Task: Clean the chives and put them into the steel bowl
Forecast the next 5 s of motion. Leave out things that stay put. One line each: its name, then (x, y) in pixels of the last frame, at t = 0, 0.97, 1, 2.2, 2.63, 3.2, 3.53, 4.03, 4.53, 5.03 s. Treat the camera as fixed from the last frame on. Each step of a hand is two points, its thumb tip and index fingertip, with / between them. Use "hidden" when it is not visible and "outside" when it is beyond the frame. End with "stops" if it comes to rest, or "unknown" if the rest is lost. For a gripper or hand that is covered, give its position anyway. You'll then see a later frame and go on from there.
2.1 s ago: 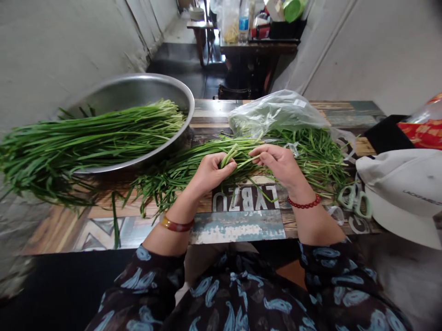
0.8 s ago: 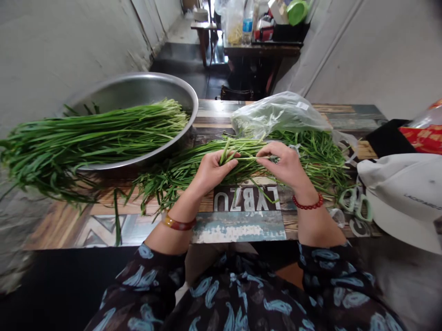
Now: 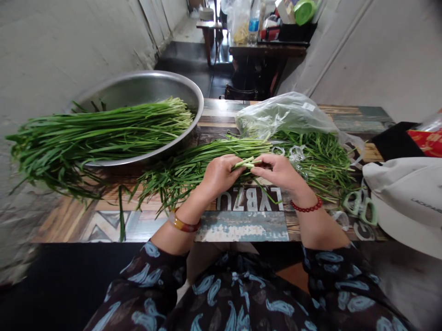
small bunch of green chives: (238, 165) (235, 162) (234, 162) (239, 165) (244, 169) (242, 166) (234, 161) (230, 157) (214, 146) (239, 163)
left hand: (244, 166)/(241, 173) (240, 163)/(238, 170) (240, 162)/(239, 169) (238, 163)/(240, 165) (240, 167)/(239, 171) (235, 166)/(235, 168) (244, 162)/(236, 173) (236, 158)/(229, 168) (228, 150)/(228, 156) (243, 170)/(239, 176)
right hand: (250, 169)/(251, 170) (257, 164)/(256, 163) (257, 163)/(257, 164) (283, 146)/(279, 148) (266, 161)/(262, 162) (265, 164)/(263, 166) (259, 169)/(259, 176) (263, 165)/(263, 173) unknown

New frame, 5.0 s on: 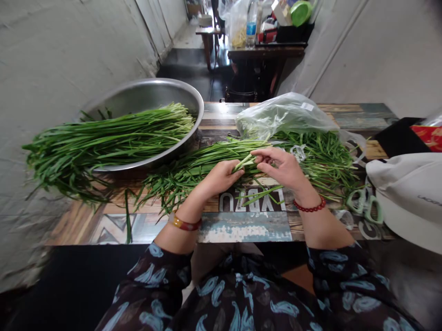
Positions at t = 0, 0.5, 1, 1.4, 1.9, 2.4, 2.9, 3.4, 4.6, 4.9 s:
small bunch of green chives: (240, 165) (247, 171) (236, 164) (234, 163) (214, 150) (238, 164) (224, 149) (237, 161) (236, 163) (239, 165)
left hand: (245, 171)/(240, 177) (246, 175)/(241, 180) (240, 170)/(235, 173) (233, 168)/(233, 171) (230, 149)/(234, 152) (250, 169)/(244, 177) (233, 151)/(230, 160) (246, 164)/(240, 173) (251, 170)/(242, 175) (251, 171)/(243, 177)
right hand: (257, 164)/(251, 155) (253, 169)/(252, 171) (274, 150)/(271, 156) (269, 159)/(264, 157) (264, 157)/(260, 159) (260, 157)/(260, 163) (275, 152)/(273, 158) (274, 166)/(274, 167) (268, 169)/(265, 168) (263, 172)/(259, 163)

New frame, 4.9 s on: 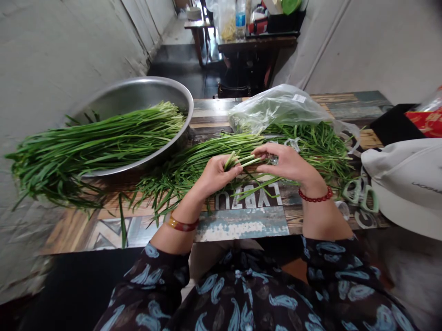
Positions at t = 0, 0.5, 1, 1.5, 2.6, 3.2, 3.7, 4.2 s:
small bunch of green chives: (231, 163) (228, 157) (201, 151) (224, 156) (233, 169) (234, 164) (198, 149) (195, 149)
left hand: (243, 168)/(236, 174) (241, 162)/(234, 172) (210, 150)/(214, 148) (233, 157)/(232, 165) (248, 176)/(241, 180) (249, 169)/(237, 178) (215, 144)/(216, 153) (218, 145)/(219, 151)
right hand: (256, 168)/(252, 159) (262, 146)/(260, 146) (270, 145)/(266, 146) (265, 158)/(263, 161) (273, 139)/(272, 146) (248, 159)/(251, 164) (243, 179)/(250, 180) (249, 173)/(246, 177)

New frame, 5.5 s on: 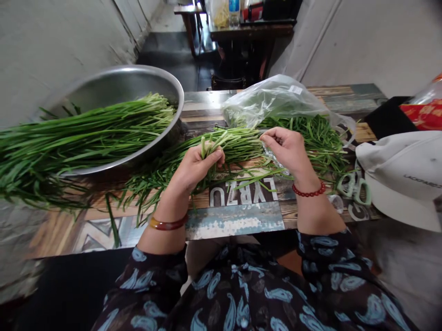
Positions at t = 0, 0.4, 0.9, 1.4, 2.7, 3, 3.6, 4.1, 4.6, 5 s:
small bunch of green chives: (207, 150) (206, 146) (217, 154) (209, 149) (189, 145) (222, 160) (227, 165) (227, 170) (231, 172) (214, 158)
left hand: (225, 153)/(223, 162) (221, 147)/(219, 155) (232, 155)/(222, 163) (226, 147)/(226, 152) (210, 138)/(210, 144) (239, 162)/(242, 165) (246, 170)/(244, 178) (250, 170)/(235, 182) (252, 176)/(238, 183) (230, 149)/(228, 151)
right hand: (263, 138)/(261, 141) (252, 150)/(247, 150) (257, 152)/(253, 153) (256, 147)/(255, 152) (323, 112)/(295, 139) (247, 153)/(246, 157) (246, 153)/(240, 154) (248, 170)/(224, 141) (233, 182)/(220, 146) (218, 182)/(215, 165)

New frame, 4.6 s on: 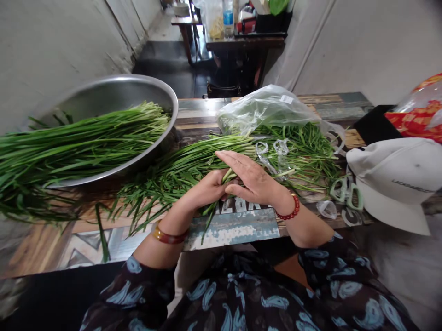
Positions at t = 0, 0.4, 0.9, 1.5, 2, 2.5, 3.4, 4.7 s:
small bunch of green chives: (225, 180) (208, 167) (222, 173) (222, 138) (191, 153) (154, 181) (189, 177) (190, 174)
left hand: (246, 185)/(232, 192) (223, 159)/(221, 160) (239, 178)/(236, 173) (245, 131)/(249, 134) (165, 87)/(168, 117) (89, 113)/(112, 138) (131, 130)/(147, 142) (156, 141)/(153, 153)
right hand: (227, 192)/(213, 156) (212, 192)/(210, 174) (217, 185)/(213, 184) (241, 187)/(224, 140) (218, 178)/(219, 177) (262, 134)/(255, 141) (237, 172)/(233, 168) (239, 162)/(240, 171)

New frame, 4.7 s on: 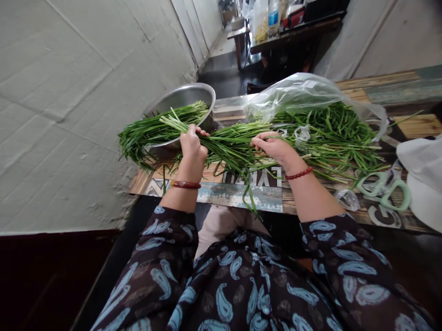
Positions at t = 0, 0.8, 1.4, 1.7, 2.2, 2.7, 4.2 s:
small bunch of green chives: (215, 148) (218, 150) (216, 148) (181, 146) (113, 83) (159, 123) hidden
left hand: (196, 122)/(193, 129) (200, 117)/(198, 124) (201, 111)/(203, 121) (155, 82)/(162, 102) (154, 70)/(160, 71) (187, 107)/(185, 107) (227, 143)/(233, 138)
right hand: (251, 140)/(253, 149) (252, 149)/(252, 150) (240, 167)/(239, 167) (244, 161)/(244, 165) (244, 163)/(246, 167) (242, 161)/(245, 168) (256, 128)/(252, 135)

